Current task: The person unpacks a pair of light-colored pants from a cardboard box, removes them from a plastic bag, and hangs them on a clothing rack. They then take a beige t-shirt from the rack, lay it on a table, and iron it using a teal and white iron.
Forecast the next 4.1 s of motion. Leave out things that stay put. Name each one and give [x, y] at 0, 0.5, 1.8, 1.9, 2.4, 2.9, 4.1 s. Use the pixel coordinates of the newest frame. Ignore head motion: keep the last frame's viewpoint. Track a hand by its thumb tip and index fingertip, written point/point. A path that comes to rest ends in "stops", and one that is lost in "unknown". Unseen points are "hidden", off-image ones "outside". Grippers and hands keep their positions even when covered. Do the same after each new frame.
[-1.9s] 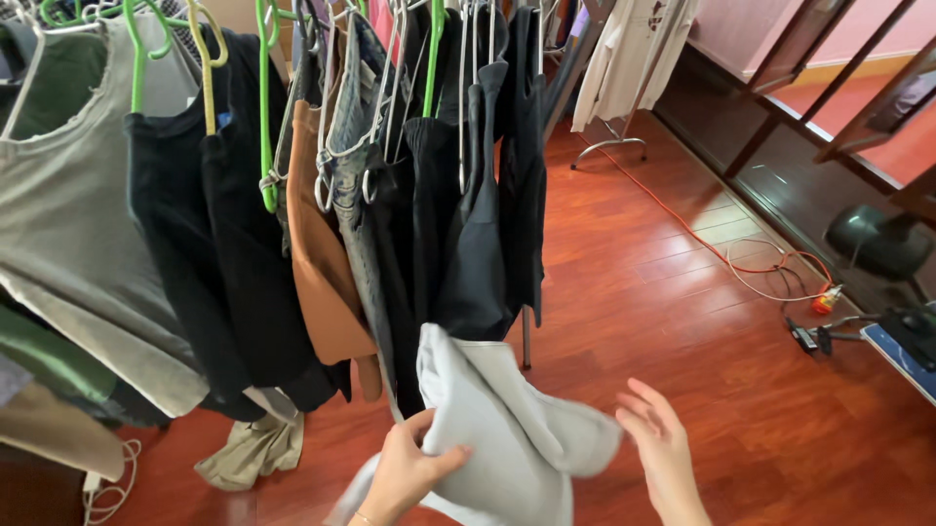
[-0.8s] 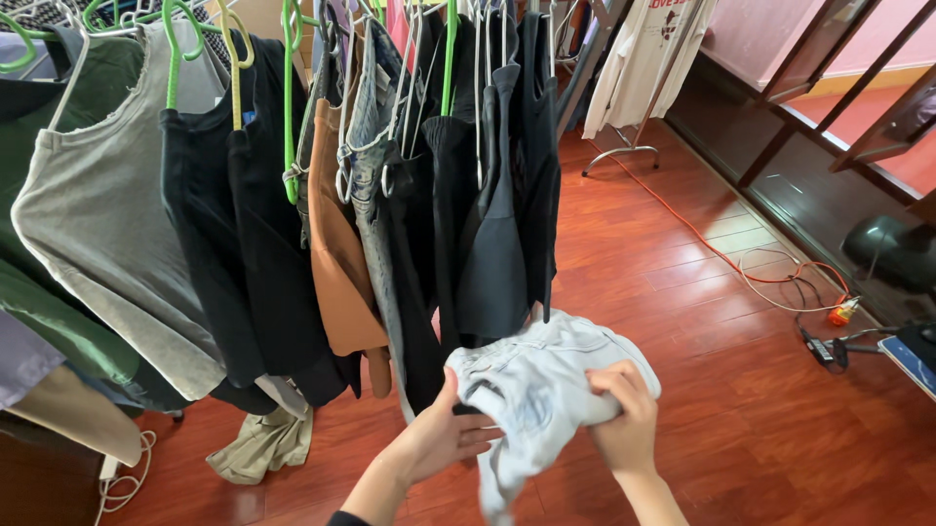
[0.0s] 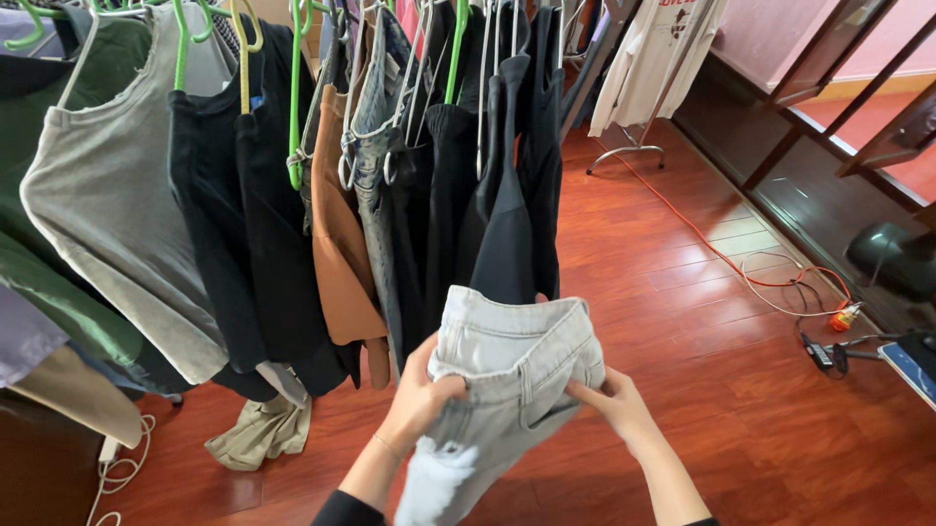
light gray jeans: [505, 380] [496, 379] [343, 319] [335, 319] [323, 310] [348, 364] [336, 425]
white wire hanger with notched ends: hidden hidden [494, 59] [494, 48] [489, 64] [540, 217] [486, 378]
left hand: [459, 392]/[468, 362] [452, 339]/[429, 301] [299, 281]/[316, 289] [286, 280]/[304, 287] [311, 257]/[310, 265] [346, 297]/[350, 301] [295, 349]/[322, 353]
right hand: [562, 382]/[566, 388] [530, 394]/[586, 422] [482, 138]/[495, 118] [487, 119]/[492, 111] [490, 103]/[486, 94] [543, 300]/[537, 270] [585, 431]/[534, 489]

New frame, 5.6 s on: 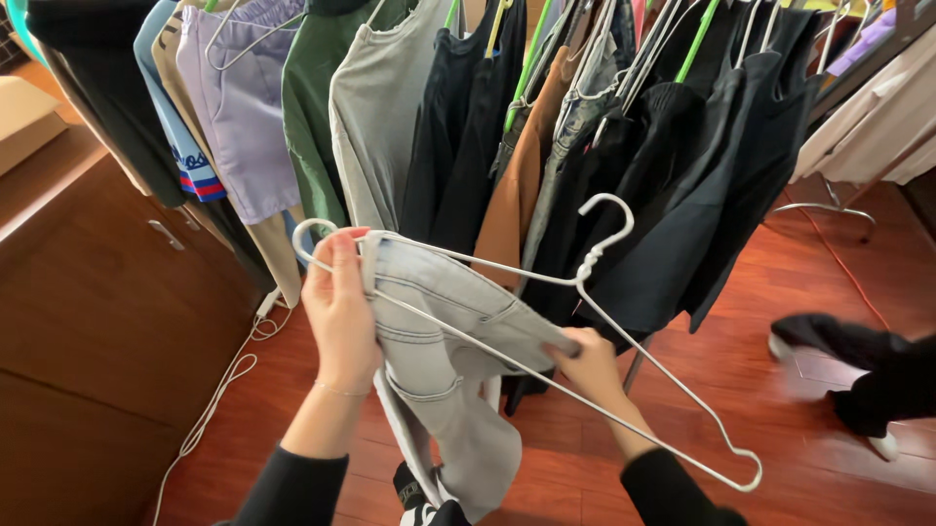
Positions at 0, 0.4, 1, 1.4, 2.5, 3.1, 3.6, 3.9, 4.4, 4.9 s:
light gray jeans: [446, 343] [498, 349] [509, 349] [535, 369] [509, 356] [558, 394] [776, 483] [883, 490] [847, 235] [763, 142]
white wire hanger with notched ends: [556, 321] [575, 316] [561, 305] [533, 287] [499, 295] [614, 388] outside outside outside [838, 25]
left hand: [342, 238]/[367, 232] [369, 231]/[397, 237] [377, 242]/[400, 245] [348, 225]/[372, 228] [323, 227]/[350, 234] [470, 250]/[485, 255] [748, 286]/[750, 306] [808, 287]/[796, 284] [794, 115]/[766, 77] [702, 115]/[730, 52]
right hand: [538, 355]/[545, 340] [656, 363]/[668, 346] [672, 405]/[671, 412] [739, 407]/[722, 419] [655, 429]/[634, 421] [666, 472]/[664, 481] outside outside outside/[912, 119] outside

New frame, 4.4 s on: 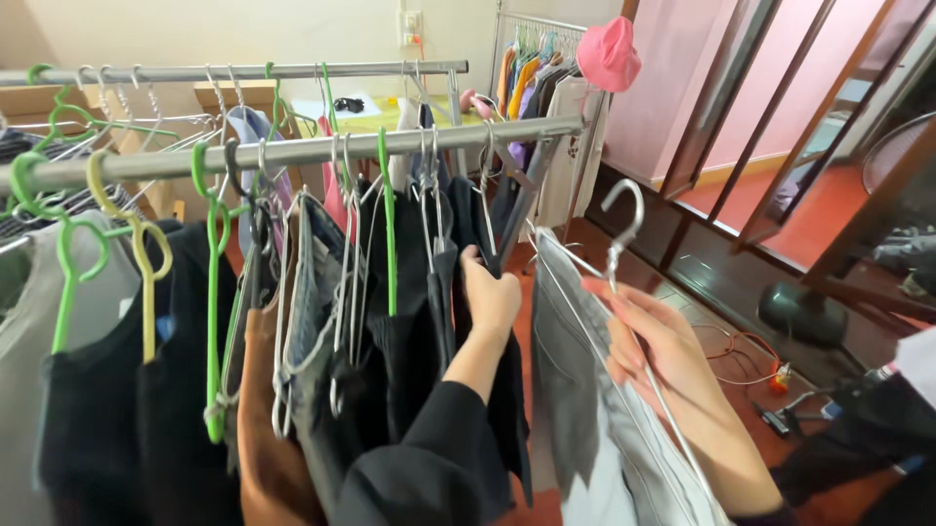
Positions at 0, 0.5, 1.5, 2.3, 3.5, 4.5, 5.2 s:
light gray jeans: [600, 409] [495, 311] [491, 338] hidden hidden hidden hidden
white wire hanger with notched ends: [614, 321] [495, 212] [484, 237] hidden hidden hidden hidden
left hand: [504, 271]/[469, 243] [437, 301]/[431, 240] [348, 379]/[337, 353] unknown
right hand: [611, 303]/[581, 287] [485, 183]/[473, 181] [509, 316]/[499, 307] outside outside outside outside

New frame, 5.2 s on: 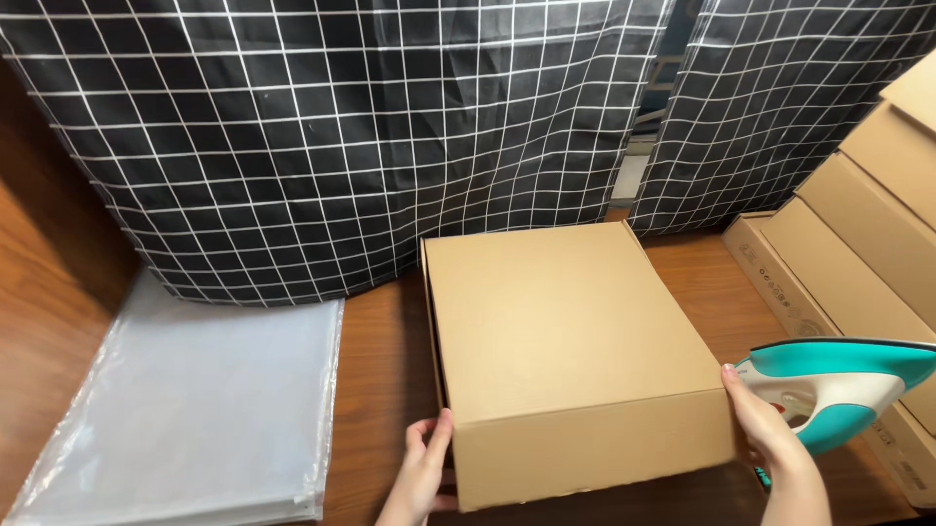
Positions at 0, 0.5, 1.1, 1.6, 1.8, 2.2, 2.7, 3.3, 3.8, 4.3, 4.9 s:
flat brown cardboard box: [570, 351] [568, 369] [580, 339] [602, 336] [577, 346] [556, 338] [549, 332] [532, 349] [525, 403] [500, 423] outside
left hand: [440, 415]/[441, 429] [431, 446]/[403, 448] [374, 407]/[387, 353] [361, 350]/[352, 312] [329, 345]/[333, 318] [272, 305]/[290, 251] [284, 248]/[328, 225] [299, 310]/[317, 282] [294, 354]/[332, 328] [280, 446]/[315, 429] outside
right hand: [725, 368]/[716, 395] [689, 414]/[690, 419] [825, 391]/[774, 366] [841, 343]/[819, 377] [828, 332]/[803, 337] [884, 314]/[788, 283] [822, 256]/[767, 227] [782, 342]/[758, 257] [699, 371]/[659, 368] [657, 436]/[639, 439] [482, 496]/[467, 490]

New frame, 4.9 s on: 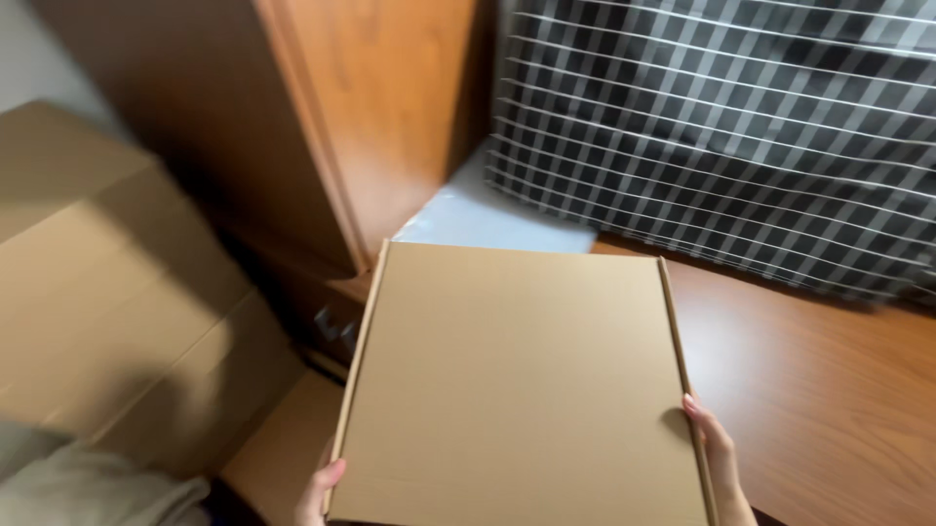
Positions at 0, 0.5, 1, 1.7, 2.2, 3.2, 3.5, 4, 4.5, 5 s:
flat brown cardboard box: [519, 387] [163, 367] outside outside outside outside hidden hidden hidden hidden
left hand: [335, 466]/[340, 446] outside outside outside outside [217, 345]/[243, 336] [358, 453]/[383, 449] outside outside outside
right hand: [681, 404]/[662, 400] [382, 366]/[385, 318] [165, 287]/[194, 240] [79, 148]/[103, 128] [107, 158]/[133, 143] outside/[482, 522] outside outside outside unknown

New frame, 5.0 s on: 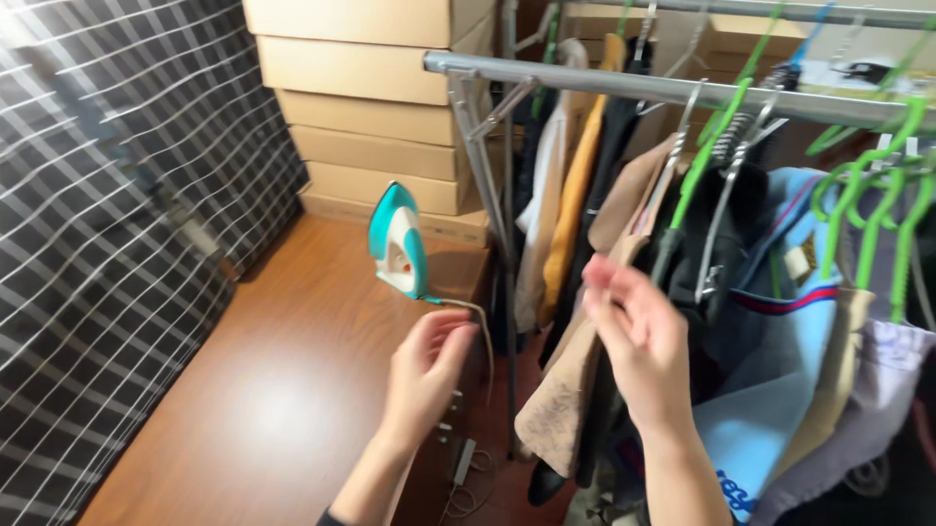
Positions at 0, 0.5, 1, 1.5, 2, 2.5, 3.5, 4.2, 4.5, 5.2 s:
beige t-shirt: [578, 351] [564, 329] [541, 310] [500, 365] [499, 424] [494, 387] [471, 464] [521, 461] [515, 498] outside
white wire hanger: [661, 183] [640, 190] [567, 181] [515, 285] [545, 344] [649, 234] [598, 224] stops
left hand: [460, 335]/[464, 322] [609, 293]/[600, 243] [571, 259]/[553, 242] [531, 375]/[501, 391] [524, 408]/[499, 406] [498, 297]/[491, 312] [467, 376]/[462, 382] outside/[461, 504] outside outside
right hand: [584, 297]/[589, 267] [601, 218]/[624, 211] [560, 201]/[556, 197] [505, 279]/[507, 302] [524, 314]/[533, 324] [657, 203]/[670, 231] [482, 431]/[487, 401] [534, 402]/[523, 410] [577, 424]/[568, 432] [510, 410]/[483, 401]

